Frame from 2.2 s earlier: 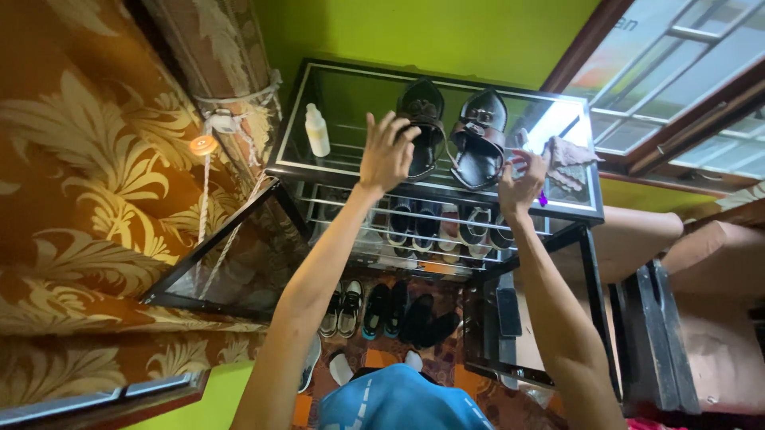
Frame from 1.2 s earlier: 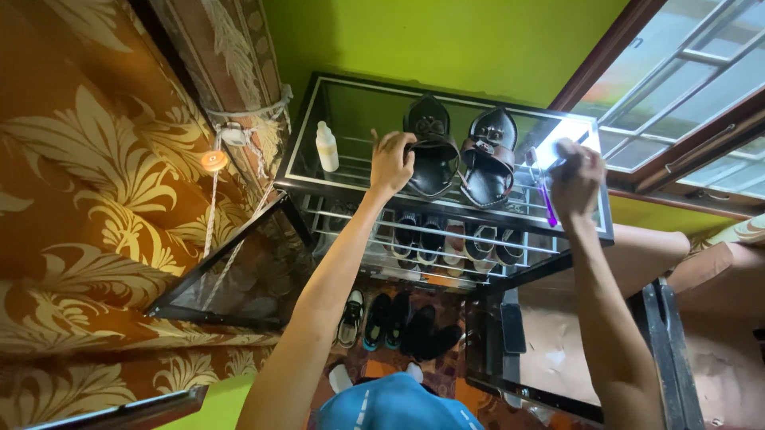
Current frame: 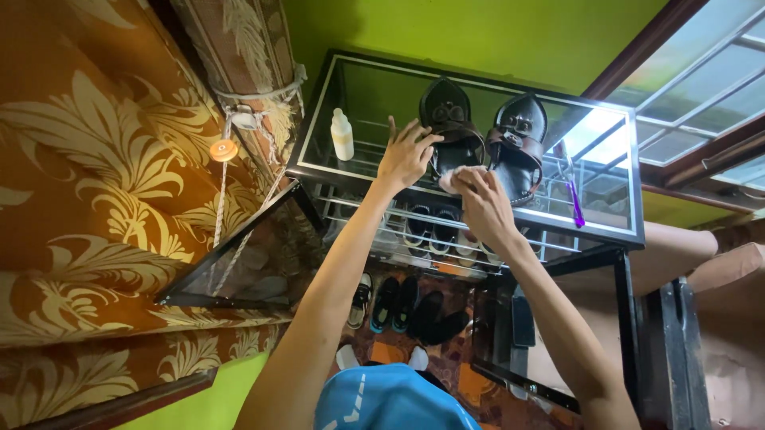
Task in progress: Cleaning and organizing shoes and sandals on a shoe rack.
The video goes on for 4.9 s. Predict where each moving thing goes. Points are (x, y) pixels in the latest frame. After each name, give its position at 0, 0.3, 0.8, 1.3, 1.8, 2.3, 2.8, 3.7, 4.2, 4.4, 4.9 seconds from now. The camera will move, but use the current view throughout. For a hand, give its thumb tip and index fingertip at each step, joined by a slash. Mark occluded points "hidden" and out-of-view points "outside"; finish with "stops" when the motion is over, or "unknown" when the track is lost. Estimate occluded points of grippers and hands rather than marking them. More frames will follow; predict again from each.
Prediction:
black sandal with brown straps: (451, 129) (446, 126) (449, 132) (446, 122) (448, 128) (446, 112) (448, 124) (447, 126) (451, 126) (457, 135) (469, 131)
pale pink cloth: (455, 180) (449, 147) (457, 184) (458, 179) (458, 174) (450, 139) (458, 166) (455, 172) (450, 173) (493, 172) (520, 163)
left hand: (433, 149)/(440, 137) (431, 147)/(440, 134) (433, 147)/(441, 131) (433, 152)/(441, 130) (431, 150)/(440, 127) (429, 149)/(443, 123) (436, 154)/(441, 123) (434, 155)/(443, 121) (434, 155)/(446, 122) (435, 156)/(448, 124) (452, 150)/(462, 130)
right hand: (468, 201)/(453, 184) (455, 167)/(446, 150) (470, 208)/(451, 186) (456, 156)/(446, 140) (465, 195)/(448, 182) (453, 154)/(444, 146) (466, 195)/(451, 178) (467, 191)/(453, 178) (459, 191)/(448, 179) (493, 189)/(478, 180) (517, 180)/(510, 159)

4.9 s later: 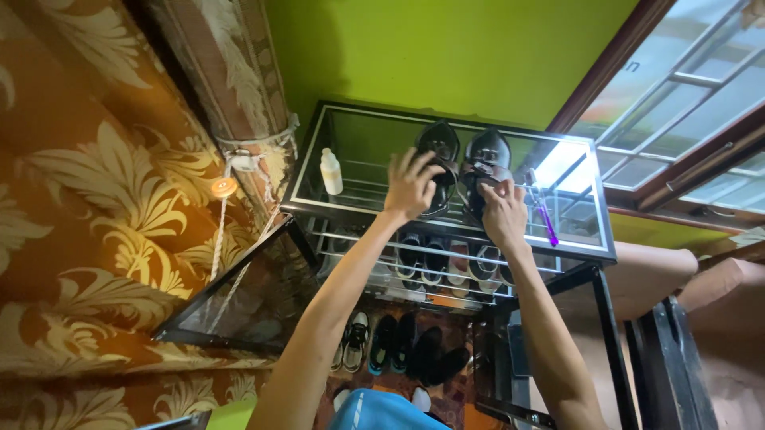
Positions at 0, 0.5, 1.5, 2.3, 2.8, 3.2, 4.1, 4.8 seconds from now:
black sandal with brown straps: (486, 170) (484, 176) (482, 179) (477, 174) (489, 190) (495, 187) stops
pale pink cloth: (490, 188) (483, 205) (487, 219) (486, 232) (486, 241) (526, 224) (495, 210) (495, 194)
left hand: (430, 181)/(436, 163) (454, 199)/(466, 187) (465, 204)/(460, 191) (465, 209)/(463, 188) (464, 209)/(468, 194) (466, 208)/(470, 200) (463, 220)/(461, 204) (458, 215)/(459, 199)
right hand: (491, 203)/(482, 185) (489, 222)/(470, 210) (497, 237)/(477, 220) (495, 207)/(487, 198) (498, 257)/(479, 243) (526, 244)/(521, 220) (498, 230)/(487, 210) (498, 209)/(489, 192)

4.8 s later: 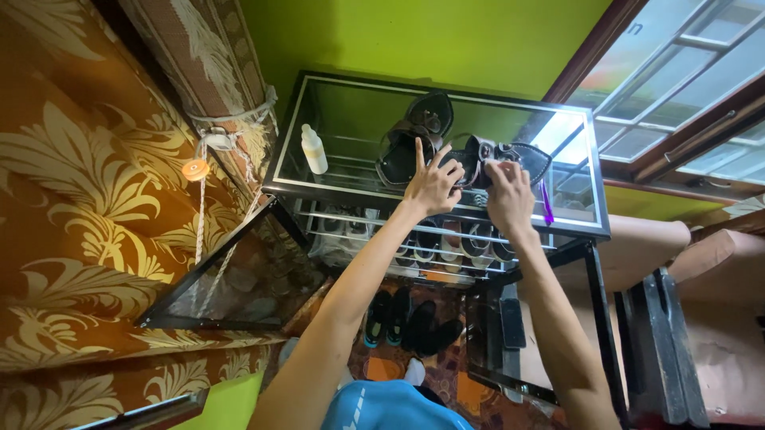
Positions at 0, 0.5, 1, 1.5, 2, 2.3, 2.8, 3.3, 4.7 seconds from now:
black sandal with brown straps: (502, 162) (502, 167) (500, 166) (499, 168) (499, 174) (488, 185) stops
pale pink cloth: (496, 167) (486, 198) (519, 183) (542, 191) (534, 195) (529, 198) (521, 202) (511, 204) (525, 188)
purple toothbrush: (545, 195) (545, 195) (545, 195) (556, 187) (564, 181) stops
left hand: (457, 190)/(458, 173) (455, 190)/(458, 172) (454, 189)/(463, 171) (455, 190)/(459, 176) (459, 192)/(457, 179) (446, 197)/(448, 186) (476, 195)/(480, 175) (476, 199)/(479, 181) (475, 199)/(475, 181)
right hand: (499, 183)/(490, 165) (488, 204)/(482, 198) (514, 193)/(514, 178) (524, 196)/(521, 182) (561, 199)/(568, 200) (563, 194)/(577, 193) (521, 216)/(512, 207) (509, 219)/(504, 205) (527, 202)/(518, 188)

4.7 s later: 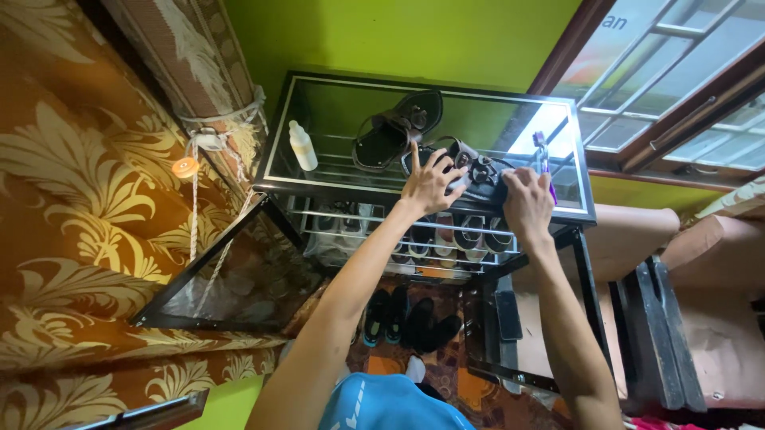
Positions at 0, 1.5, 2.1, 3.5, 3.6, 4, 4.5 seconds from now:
pale pink cloth: (512, 176) (485, 205) (471, 209) (520, 184) (511, 180) (500, 175) (498, 175)
left hand: (464, 188)/(463, 171) (462, 179)/(472, 164) (464, 177)/(475, 163) (462, 174)/(473, 157) (463, 174)/(472, 155) (453, 174)/(487, 161) (444, 174)/(490, 166)
right hand: (514, 188)/(505, 176) (491, 217)/(476, 207) (478, 228)/(461, 211) (516, 197)/(512, 178) (514, 192)/(505, 172) (503, 190)/(489, 172) (499, 192)/(485, 172)

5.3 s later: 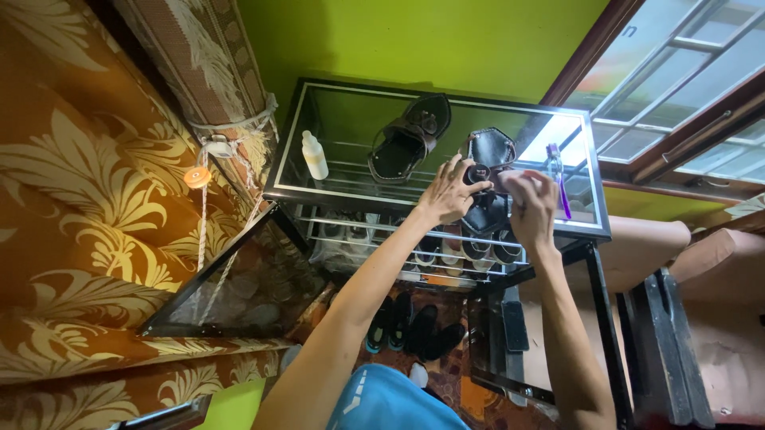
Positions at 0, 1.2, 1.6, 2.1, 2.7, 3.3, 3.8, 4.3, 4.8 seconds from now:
pale pink cloth: (512, 180) (510, 183) (514, 179) (511, 187) (466, 159) (472, 178) (470, 179) (443, 170) (428, 165)
left hand: (470, 196)/(493, 182) (476, 201)/(485, 183) (472, 200)/(492, 175) (467, 185)/(470, 160) (460, 170)/(456, 171) (455, 190)/(481, 178) (458, 190)/(483, 178) (437, 183)/(447, 165) (421, 168)/(421, 154)
right hand: (520, 199)/(511, 179) (521, 197)/(498, 182) (540, 190)/(535, 174) (526, 186)/(528, 179) (522, 165)/(534, 160) (498, 191)/(511, 172) (497, 192)/(506, 175) (467, 207)/(499, 186) (504, 200)/(517, 178)

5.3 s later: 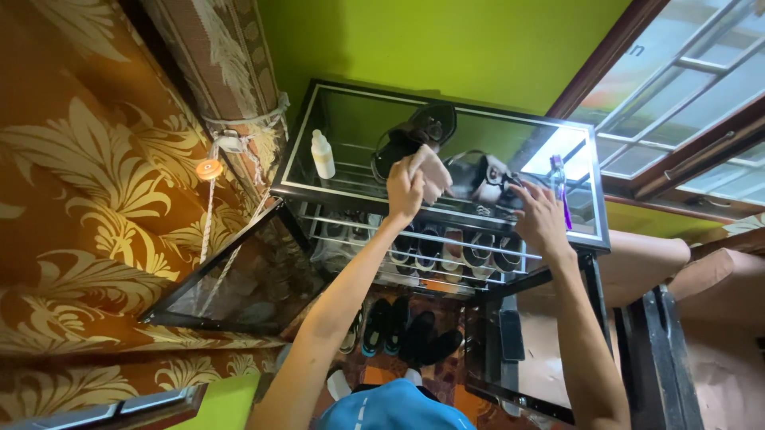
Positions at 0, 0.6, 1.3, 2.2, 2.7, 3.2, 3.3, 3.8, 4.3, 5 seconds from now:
black sandal with brown straps: (416, 136) (416, 136) (416, 136) (417, 134) (430, 153) (436, 165) (435, 165) (437, 160) stops
black sandal with brown straps: (485, 180) (487, 183) (510, 160) stops
pale pink cloth: (430, 173) (422, 169) (437, 180) (465, 183) (476, 185) (485, 186) (481, 186) (451, 169) (441, 191) (437, 170)
right hand: (515, 215)/(513, 184) (490, 197)/(503, 184) (457, 186)/(466, 157) (463, 182)/(470, 178) (484, 181)/(492, 178) (490, 186)/(500, 184) (484, 190)/(493, 186) (447, 184)/(439, 163) (451, 212)/(429, 198) (436, 190)/(424, 170)

